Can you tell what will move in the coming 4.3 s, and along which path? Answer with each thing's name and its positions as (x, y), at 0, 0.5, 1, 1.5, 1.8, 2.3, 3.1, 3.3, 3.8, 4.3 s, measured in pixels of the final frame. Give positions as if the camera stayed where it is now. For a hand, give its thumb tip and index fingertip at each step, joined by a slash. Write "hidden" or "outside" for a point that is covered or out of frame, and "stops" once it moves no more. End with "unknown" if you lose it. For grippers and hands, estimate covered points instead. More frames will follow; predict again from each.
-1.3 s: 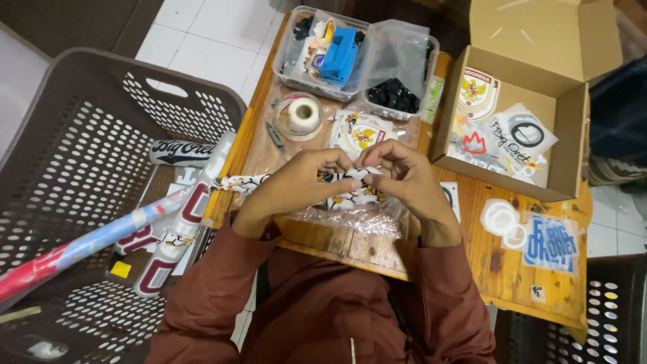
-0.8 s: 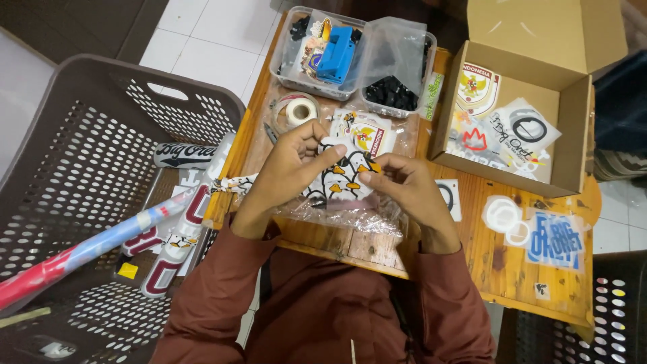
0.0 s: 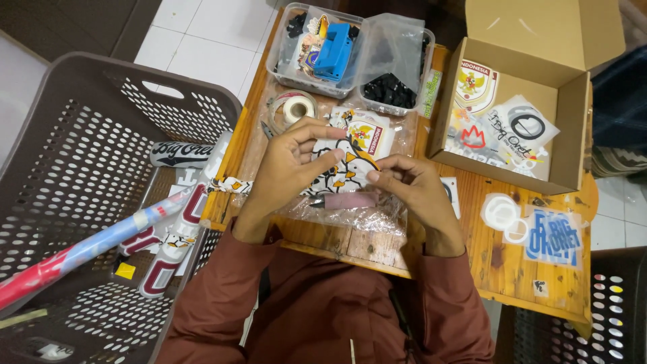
duck-patterned sticker sheet: (341, 172) (333, 170) (321, 164) (331, 167) (337, 167) (344, 173) (352, 183) (354, 185) (349, 186) (354, 182)
pink-handled thread snips: (345, 201) (345, 201) (341, 202) (401, 165) (398, 174) (401, 183) (409, 176) (406, 178) (423, 170) (423, 171)
left hand: (339, 155)/(346, 134) (336, 160)/(344, 145) (345, 176)/(341, 127) (351, 185)/(354, 134) (359, 181)/(357, 135) (349, 154)/(357, 135) (376, 165)/(372, 150) (371, 158)/(374, 150) (374, 195)/(384, 190) (384, 197)/(389, 174)
right hand: (370, 175)/(369, 168) (371, 168)/(366, 169) (340, 217)/(344, 196) (376, 174)/(379, 163) (371, 178)/(378, 185) (377, 188)/(387, 195) (373, 184)/(388, 184) (370, 190)/(387, 185) (386, 179)/(404, 176) (390, 181)/(405, 176)

